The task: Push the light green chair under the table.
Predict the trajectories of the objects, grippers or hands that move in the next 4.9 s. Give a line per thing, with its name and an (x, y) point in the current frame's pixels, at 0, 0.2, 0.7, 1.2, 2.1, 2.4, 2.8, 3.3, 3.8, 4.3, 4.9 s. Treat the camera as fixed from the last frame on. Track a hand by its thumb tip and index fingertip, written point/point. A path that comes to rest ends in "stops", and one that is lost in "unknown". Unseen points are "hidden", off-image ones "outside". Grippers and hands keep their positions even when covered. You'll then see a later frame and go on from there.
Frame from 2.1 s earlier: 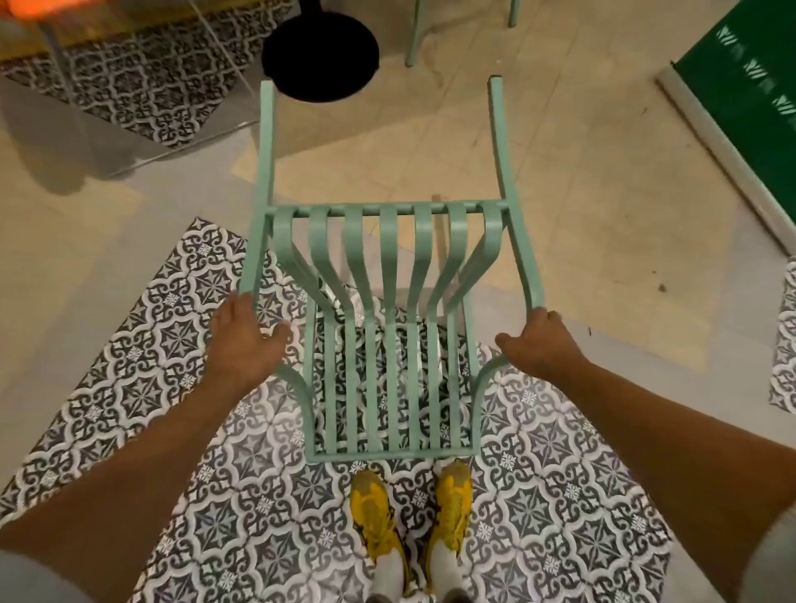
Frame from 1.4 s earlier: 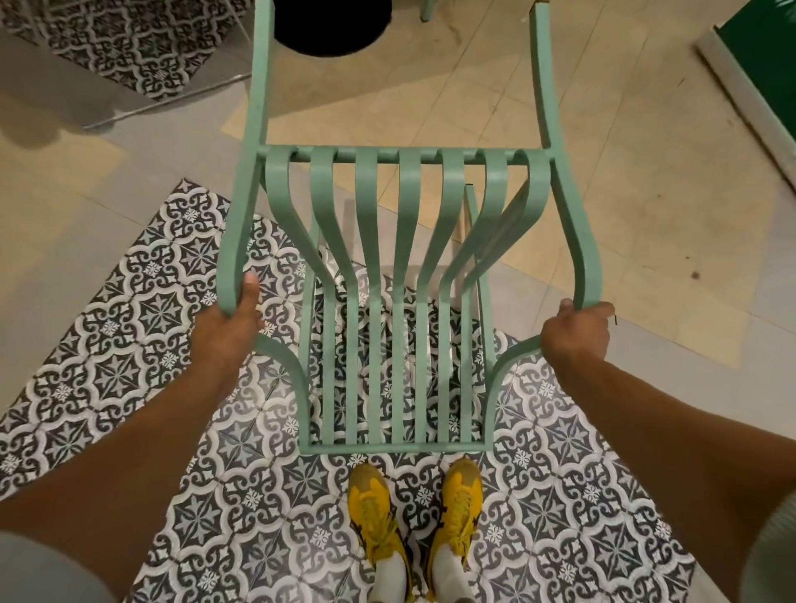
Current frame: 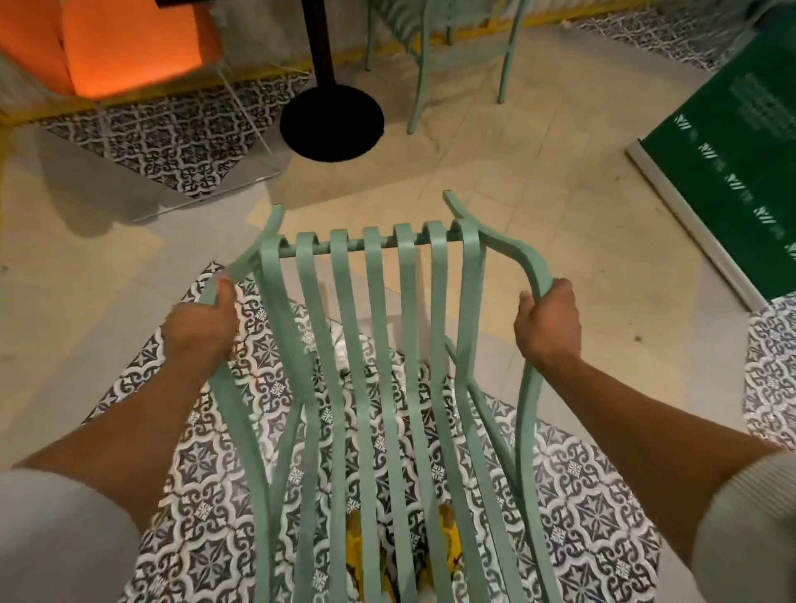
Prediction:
light green slatted chair: (386, 385) (381, 371) (381, 354) (382, 355) (378, 378) (373, 391) (371, 394) (377, 404) (374, 409) (366, 418) (359, 413)
left hand: (229, 274)/(206, 330) (231, 255)/(205, 304) (242, 232)/(243, 262) (266, 344)/(265, 382) (260, 362)/(249, 375) (253, 375)/(237, 386) (250, 389)/(233, 400) (255, 393)/(234, 399) (309, 418)/(291, 399) (363, 573)/(333, 520) (317, 546)/(335, 518)
right hand: (530, 291)/(542, 294) (525, 341)/(532, 347) (510, 372)/(517, 381) (507, 339)/(518, 344) (514, 376)/(528, 368) (511, 382)/(526, 372) (510, 393)/(527, 379) (511, 398)/(532, 381) (467, 393)/(483, 382) (409, 572)/(470, 524) (443, 543)/(468, 501)

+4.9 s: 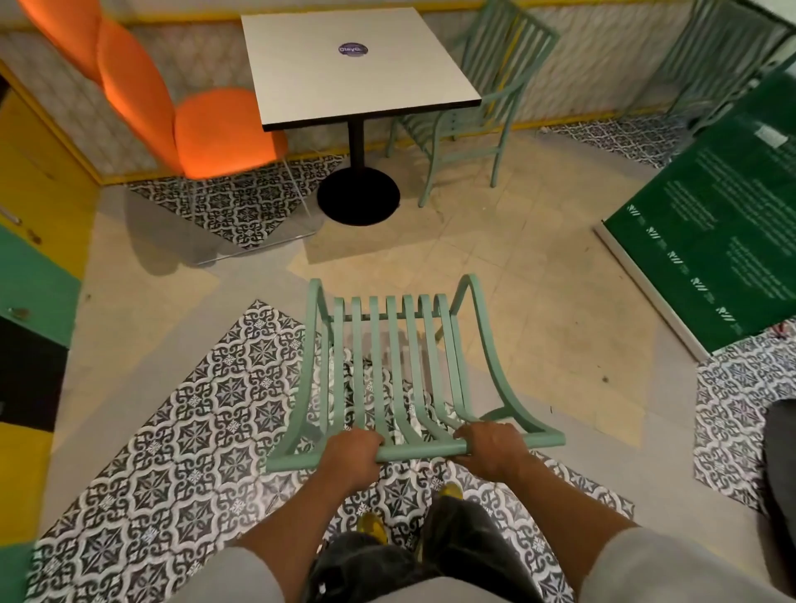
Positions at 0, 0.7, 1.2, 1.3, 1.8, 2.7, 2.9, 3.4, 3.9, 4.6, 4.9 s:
light green slatted chair: (398, 385) (411, 373) (417, 342) (416, 335) (408, 300) (404, 239) (406, 227) (398, 206) (389, 190) (383, 182) (381, 182)
left hand: (373, 459)/(382, 448) (391, 441)/(399, 431) (395, 398)/(405, 388) (395, 388)/(405, 376) (394, 343)/(398, 332) (397, 252)/(402, 247) (403, 236)/(407, 230) (395, 206)/(400, 201) (385, 182)/(390, 177) (377, 166)/(380, 163) (378, 162)/(378, 159)
right hand: (446, 455)/(461, 439) (467, 432)/(461, 414) (466, 388)/(463, 377) (465, 378)/(463, 370) (457, 330)/(452, 322) (449, 240)/(450, 238) (452, 221)/(454, 222) (443, 193)/(444, 194) (429, 168)/(430, 169) (419, 154)/(421, 156) (416, 149)/(422, 153)

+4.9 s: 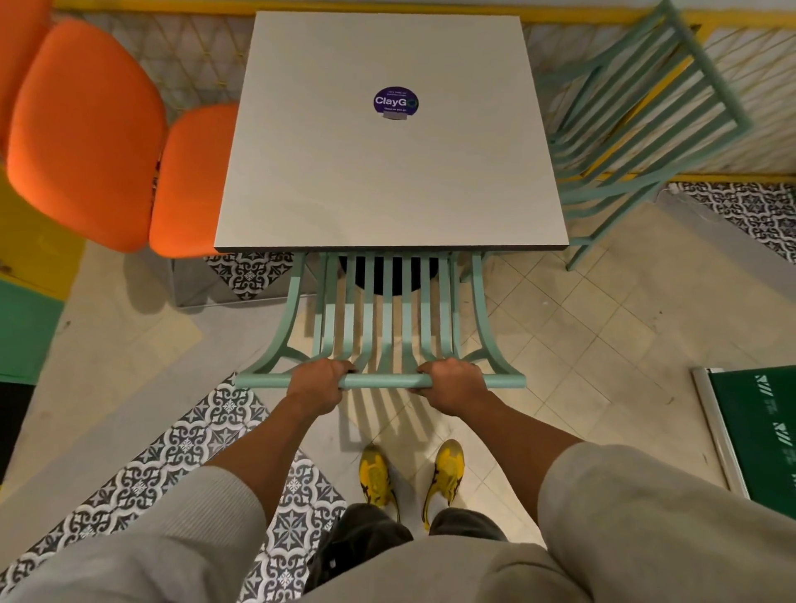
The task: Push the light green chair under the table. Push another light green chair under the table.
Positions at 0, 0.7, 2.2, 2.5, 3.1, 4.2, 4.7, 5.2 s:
light green slatted chair: (386, 320) (415, 338) stops
light green slatted chair: (607, 149) (607, 149) (607, 149) (607, 149) (607, 149) (599, 131) (603, 134) (590, 138)
left hand: (346, 384)/(354, 367) (480, 417)/(462, 353) (783, 309)/(713, 302) (772, 241)/(706, 250) (761, 121)/(708, 142) (723, 95)/(702, 99) (717, 116)/(696, 106) (705, 115)/(685, 108)
right hand: (410, 385)/(424, 374) (527, 415)/(563, 393) outside outside/(778, 235) (777, 78)/(753, 73) (702, 22)/(679, 44) (732, 33)/(681, 44) (686, 37)/(672, 48)

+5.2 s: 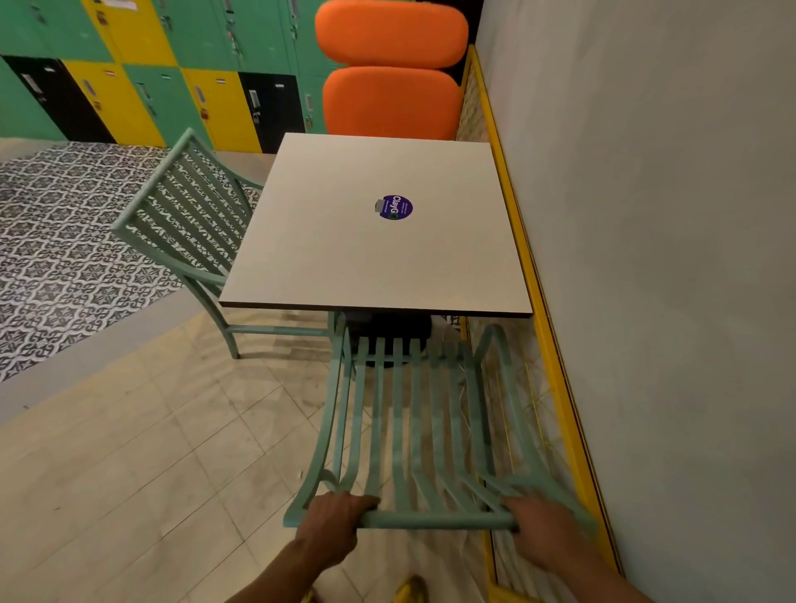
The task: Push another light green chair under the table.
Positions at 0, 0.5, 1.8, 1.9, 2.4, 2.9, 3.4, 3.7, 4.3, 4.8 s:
light green slatted chair: (209, 242) (209, 242) (209, 242) (209, 242) (209, 242) (209, 242) (209, 242) (209, 242) (209, 242) (211, 217)
light green slatted chair: (420, 441) (421, 422) (419, 414) (421, 415) (336, 374) stops
left hand: (356, 512)/(379, 491) (357, 486)/(376, 467) (367, 499)/(364, 473) (368, 496)/(360, 464) (284, 443)/(279, 421) (76, 392)/(84, 370) outside outside (30, 157)/(56, 155) (99, 133)/(128, 133)
right hand: (512, 521)/(500, 504) (503, 500)/(496, 482) (503, 506)/(504, 489) (485, 514)/(491, 480) (372, 436)/(393, 403) (148, 378)/(189, 344) (38, 304)/(87, 280) (49, 248)/(95, 240) (83, 197)/(119, 192) (111, 193)/(146, 202)

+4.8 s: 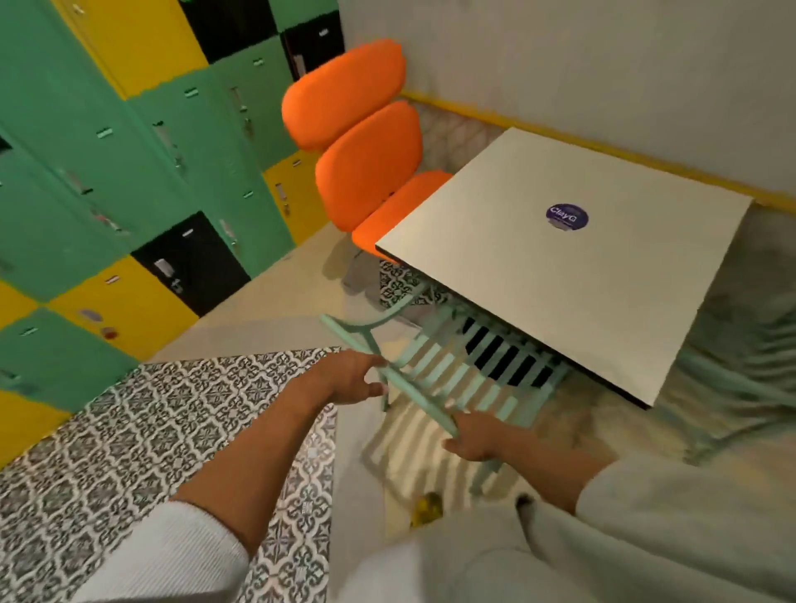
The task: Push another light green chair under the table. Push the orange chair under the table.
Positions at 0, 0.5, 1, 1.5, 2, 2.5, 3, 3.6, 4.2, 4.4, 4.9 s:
light green slatted chair: (448, 373) (441, 370) (437, 365) (432, 369) (431, 373) (432, 374) (433, 374) (363, 226) stops
left hand: (387, 386)/(384, 360) (360, 365)/(371, 349) (362, 358)/(382, 356) (356, 360)/(382, 363) (356, 362)/(382, 366) (355, 366)/(380, 368) (356, 373)/(375, 370) (312, 343)/(324, 323) (202, 276)/(212, 258) (183, 227)/(194, 210) (182, 137)/(197, 123)
right hand: (442, 439)/(455, 412) (436, 421)/(446, 415) (439, 419)/(445, 415) (434, 430)/(443, 423) (433, 437)/(442, 428) (432, 441)/(441, 433) (429, 438)/(439, 432) (356, 372)/(400, 366) (249, 275)/(282, 262) (226, 228)/(256, 220) (217, 119)/(245, 117)

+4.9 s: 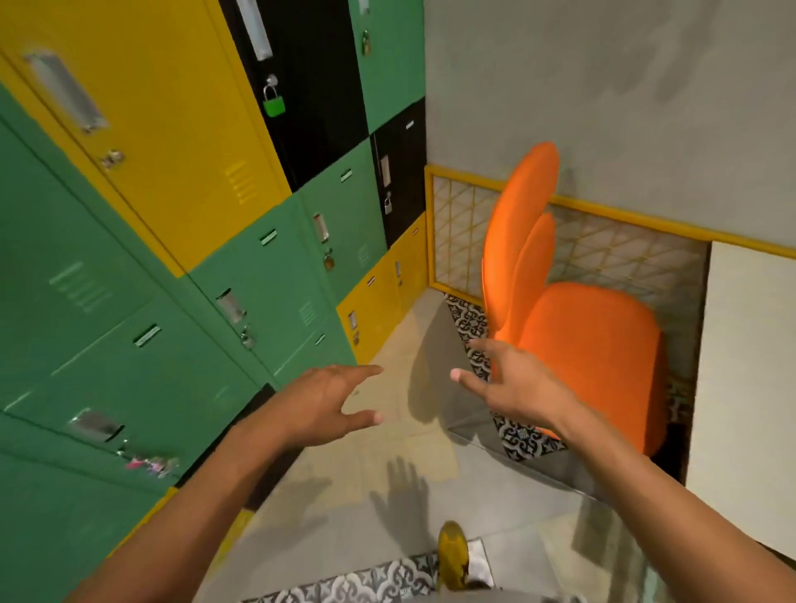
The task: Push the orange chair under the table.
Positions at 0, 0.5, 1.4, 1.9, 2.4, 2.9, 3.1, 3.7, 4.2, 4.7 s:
orange padded chair: (560, 329) (560, 329) (546, 292) (544, 281) (546, 257) (554, 242) (554, 236) (547, 215) (538, 206) (514, 221)
left hand: (384, 416)/(385, 363) (378, 238)/(387, 210) (493, 204)/(532, 196) (499, 180)/(536, 196) (507, 173)/(530, 169) (522, 172)/(547, 168) (523, 173)/(549, 169) (518, 167)/(544, 179) (491, 195)/(525, 225) (443, 294)/(489, 329)
right hand: (452, 370)/(470, 337) (448, 238)/(465, 221) (480, 223)/(510, 242) (491, 200)/(514, 234) (495, 196)/(503, 228) (506, 191)/(512, 218) (508, 191)/(512, 219) (501, 189)/(514, 222) (487, 239)/(510, 256) (407, 350)/(416, 392)

